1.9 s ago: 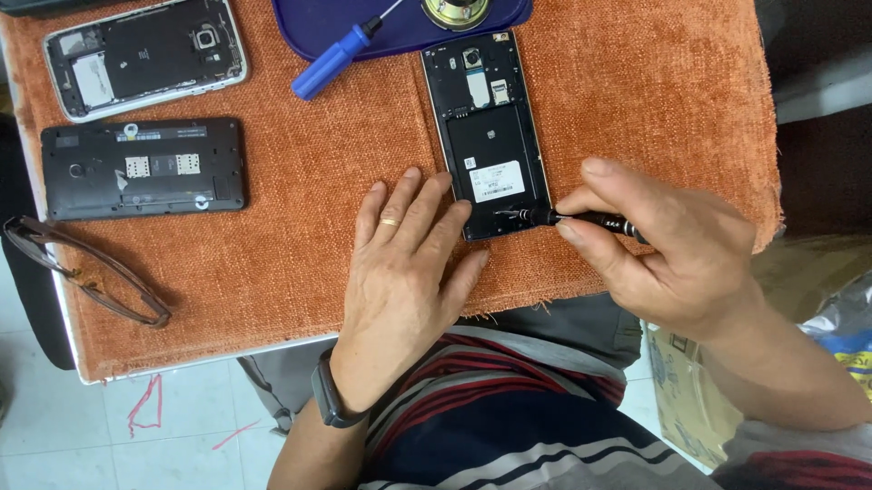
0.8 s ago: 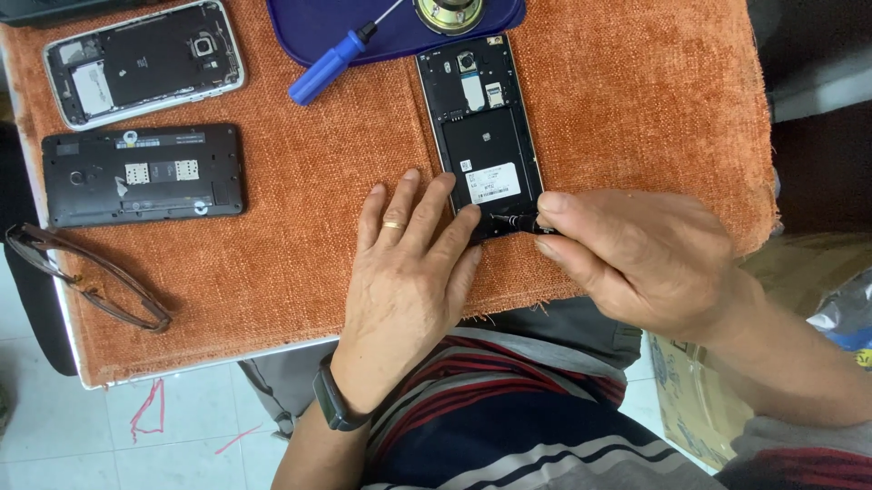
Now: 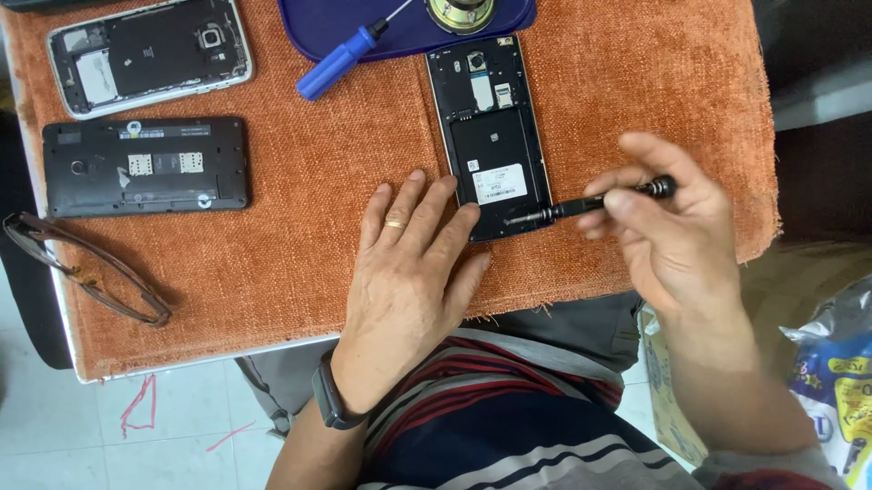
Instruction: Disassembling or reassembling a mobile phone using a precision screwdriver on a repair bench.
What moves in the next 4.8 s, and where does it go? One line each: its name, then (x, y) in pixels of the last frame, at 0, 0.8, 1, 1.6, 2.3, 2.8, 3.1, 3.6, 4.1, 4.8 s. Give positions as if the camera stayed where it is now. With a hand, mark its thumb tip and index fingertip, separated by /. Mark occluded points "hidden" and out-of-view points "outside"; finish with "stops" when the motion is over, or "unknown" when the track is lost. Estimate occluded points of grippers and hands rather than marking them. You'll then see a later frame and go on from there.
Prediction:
black precision screwdriver: (589, 204) (583, 210) (584, 211) (585, 224) (583, 240) (583, 244) (579, 245) (579, 245) (592, 239) (573, 250)
left hand: (487, 254)/(476, 208) (486, 256)/(473, 209) (489, 257)/(480, 207) (495, 261)/(500, 209) (495, 263)/(491, 197) (495, 262)/(487, 196) (496, 262)/(488, 194) (499, 263)/(494, 198) (498, 262)/(489, 195) (496, 263)/(483, 197)
right hand: (611, 202)/(621, 139) (600, 203)/(611, 159) (598, 205)/(614, 158) (590, 223)/(625, 174) (576, 244)/(617, 202) (582, 252)/(630, 215) (576, 253)/(618, 215) (579, 255)/(614, 226) (614, 246)/(631, 218) (575, 257)/(596, 234)

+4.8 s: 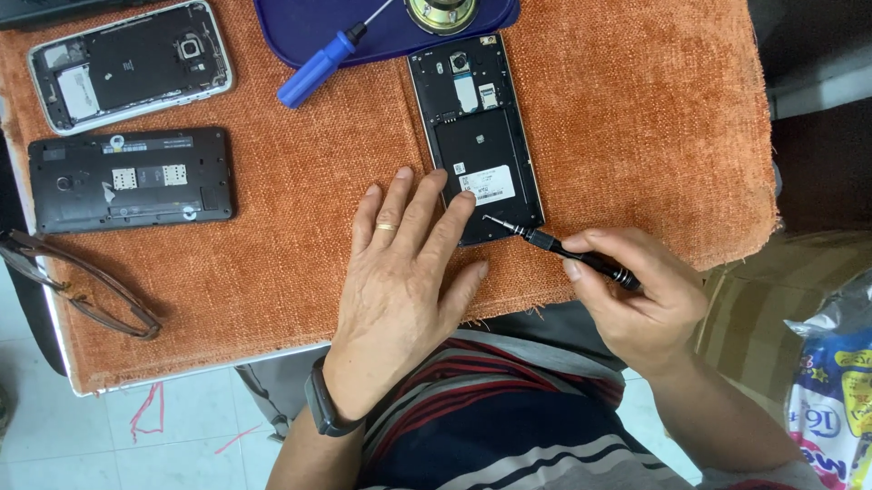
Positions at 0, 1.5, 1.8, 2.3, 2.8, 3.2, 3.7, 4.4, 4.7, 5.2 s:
black precision screwdriver: (563, 250) (673, 216) (573, 214) (545, 207) (545, 205) (544, 208) hidden hidden hidden hidden
left hand: (484, 266)/(468, 199) (476, 255)/(474, 212) (478, 255)/(473, 208) (473, 249)/(476, 210) (472, 248)/(475, 209) (473, 249)/(474, 208) (447, 249)/(466, 197) (457, 249)/(455, 206) stops
right hand: (565, 257)/(584, 234) (694, 203)/(819, 134) (585, 201)/(650, 154) (574, 180)/(576, 155) (572, 174)/(575, 151) (564, 178)/(569, 159) (488, 253)/(450, 234) (446, 210)/(462, 172) (453, 197)/(448, 177) (479, 217)/(431, 196)

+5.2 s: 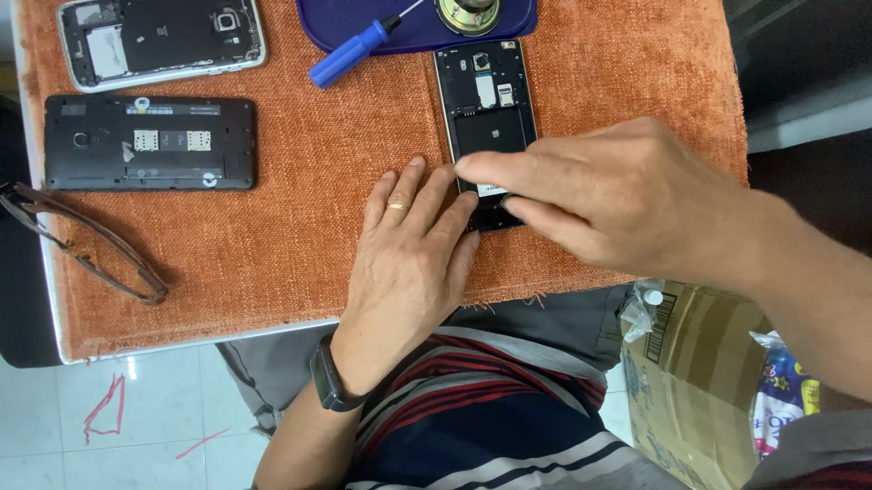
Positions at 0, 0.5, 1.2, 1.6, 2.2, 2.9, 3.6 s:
right hand: (505, 195)/(469, 167) (503, 190)/(455, 166) (486, 181)/(480, 145) (505, 190)/(472, 150) (489, 181)/(481, 138) (500, 190)/(461, 166) (501, 201)/(464, 173)

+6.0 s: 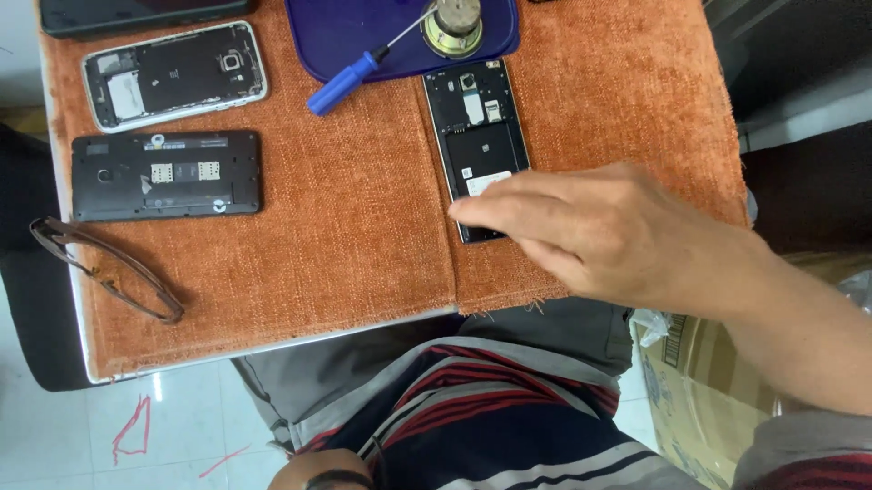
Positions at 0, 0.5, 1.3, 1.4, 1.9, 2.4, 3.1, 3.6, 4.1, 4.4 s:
left hand: (440, 429)/(423, 454) (447, 232)/(457, 195) (456, 237)/(454, 213) stops
right hand: (502, 216)/(466, 207) (487, 204)/(469, 187) (481, 207)/(471, 173) (489, 206)/(460, 180) (485, 195)/(461, 172) (484, 212)/(448, 194) (481, 189)/(456, 166) (482, 201)/(440, 173) (487, 191)/(460, 163) (488, 198)/(460, 165)

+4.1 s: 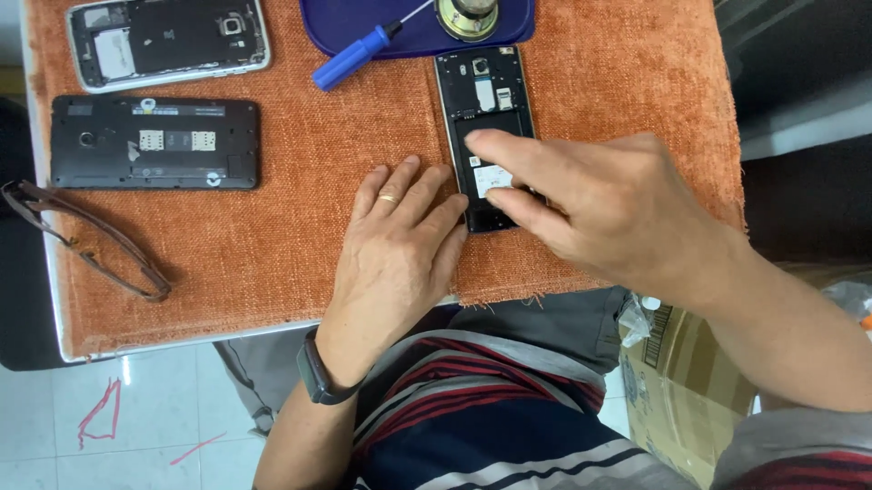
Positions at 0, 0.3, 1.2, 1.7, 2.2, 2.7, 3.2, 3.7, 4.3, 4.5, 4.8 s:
black precision screwdriver: hidden hidden (507, 206) (504, 205) (501, 204) (533, 192) (503, 211) (503, 208) (503, 203) stops
right hand: (503, 177)/(479, 144) (503, 185)/(479, 147) (514, 191)/(476, 170) (511, 190)/(497, 164) (512, 190)/(478, 170) (503, 191)/(488, 158) (513, 198)/(478, 178) (499, 185)/(491, 161) (506, 185)/(494, 157) (517, 188)/(483, 166) (514, 188)/(487, 158)

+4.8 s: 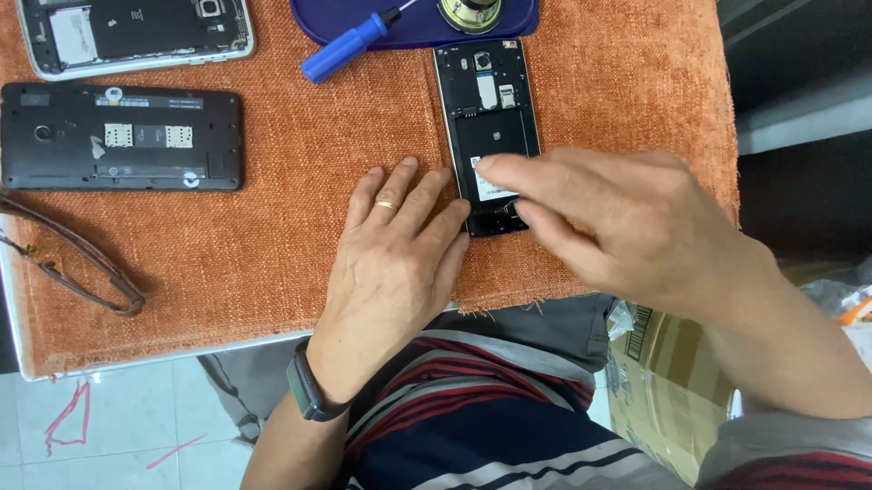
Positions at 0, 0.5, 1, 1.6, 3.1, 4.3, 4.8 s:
black precision screwdriver: (511, 208) (546, 195) (509, 210) (541, 192) (521, 206) (520, 208) (511, 216)
right hand: (519, 195)/(494, 165) (510, 189)/(504, 154) (521, 192)/(488, 165) (518, 192)/(489, 156) (527, 208)/(487, 162) (516, 205)/(504, 181) (517, 204)/(493, 173)

